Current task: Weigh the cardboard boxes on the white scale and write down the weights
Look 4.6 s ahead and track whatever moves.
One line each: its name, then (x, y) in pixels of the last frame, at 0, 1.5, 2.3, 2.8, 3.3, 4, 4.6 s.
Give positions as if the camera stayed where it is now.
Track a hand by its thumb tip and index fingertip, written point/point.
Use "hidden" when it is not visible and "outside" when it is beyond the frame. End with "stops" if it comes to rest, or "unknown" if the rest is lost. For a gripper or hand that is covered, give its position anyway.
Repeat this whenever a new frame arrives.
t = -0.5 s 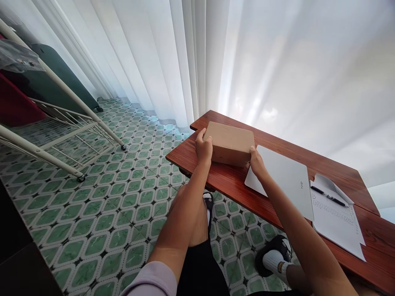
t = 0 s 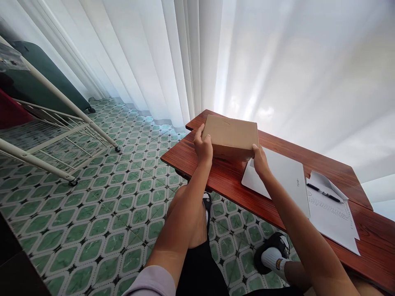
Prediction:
brown cardboard box: (230, 136) (289, 150) (303, 161) (301, 171) stops
left hand: (208, 137)/(205, 124) (261, 154)/(265, 137) (276, 164)/(279, 148) (275, 168)/(275, 151) (273, 168)/(273, 153) (267, 162)/(268, 146) (302, 240)/(306, 249)
right hand: (255, 144)/(249, 139) (314, 174)/(310, 161) (333, 187)/(326, 171) (338, 189)/(320, 184) (334, 190)/(319, 184) (340, 197)/(341, 187) (279, 211)/(283, 218)

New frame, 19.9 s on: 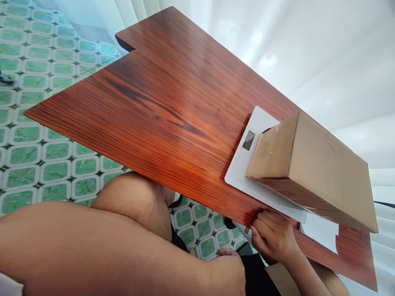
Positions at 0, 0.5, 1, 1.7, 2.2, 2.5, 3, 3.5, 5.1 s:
brown cardboard box: (310, 170) (310, 170) (310, 170) (310, 170) (310, 170) (310, 170) (310, 170) (313, 172) (324, 137)
left hand: (226, 289)/(214, 286) (224, 257)/(218, 264) unknown
right hand: (254, 224)/(256, 235) (252, 223)/(254, 233) (249, 224)/(251, 229) (244, 221)/(244, 221) (258, 232)/(261, 231) (362, 274)/(332, 258) outside/(393, 179) (364, 192)/(343, 176) (369, 159)/(359, 139)

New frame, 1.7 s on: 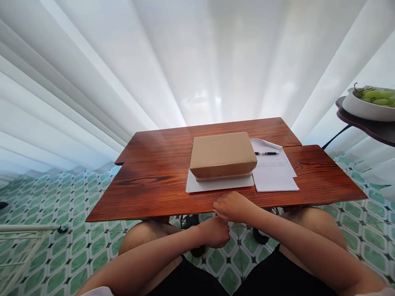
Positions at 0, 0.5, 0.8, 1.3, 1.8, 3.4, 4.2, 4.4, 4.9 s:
brown cardboard box: (223, 155) (223, 155) (223, 155) (223, 155) (223, 155) (187, 147) (150, 158) (149, 160) (150, 162)
left hand: (224, 240)/(219, 239) (236, 234)/(228, 235) (229, 212)/(228, 214) (188, 152)/(184, 140) (199, 154)/(192, 145) (157, 154)/(152, 141) unknown
right hand: (216, 210)/(221, 211) (211, 207)/(220, 207) (230, 186)/(234, 190) (251, 138)/(254, 131) (242, 148)/(250, 143) (208, 142)/(220, 130) (158, 154)/(175, 141) (160, 155)/(176, 143) (163, 158)/(178, 146)

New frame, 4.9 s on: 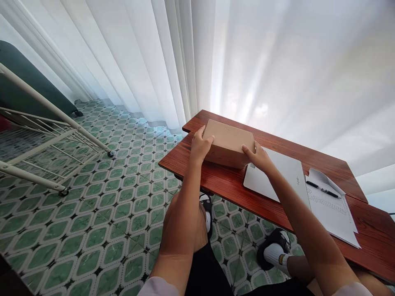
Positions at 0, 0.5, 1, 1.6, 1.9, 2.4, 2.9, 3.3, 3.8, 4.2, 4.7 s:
black pen: (323, 190) (323, 190) (323, 190) (323, 190) (323, 190) (323, 190) (323, 190) (323, 190) (323, 190) (323, 185) (333, 182)
left hand: (213, 136)/(205, 126) (211, 140)/(204, 129) (208, 142)/(200, 129) (218, 136)/(223, 119) (245, 145)/(254, 130) (282, 180)/(299, 174) (288, 202)/(304, 202) (301, 219)/(313, 221) (349, 263)/(356, 266) (344, 257)/(349, 260) (342, 256)/(343, 258)
right hand: (242, 145)/(249, 141) (239, 146)/(250, 139) (237, 146)/(250, 139) (259, 143)/(259, 137) (287, 152)/(279, 153) (331, 178)/(322, 181) (346, 189)/(339, 190) (334, 190)/(331, 186) (327, 191)/(322, 187) (325, 189)/(323, 189) (334, 188)/(332, 188)

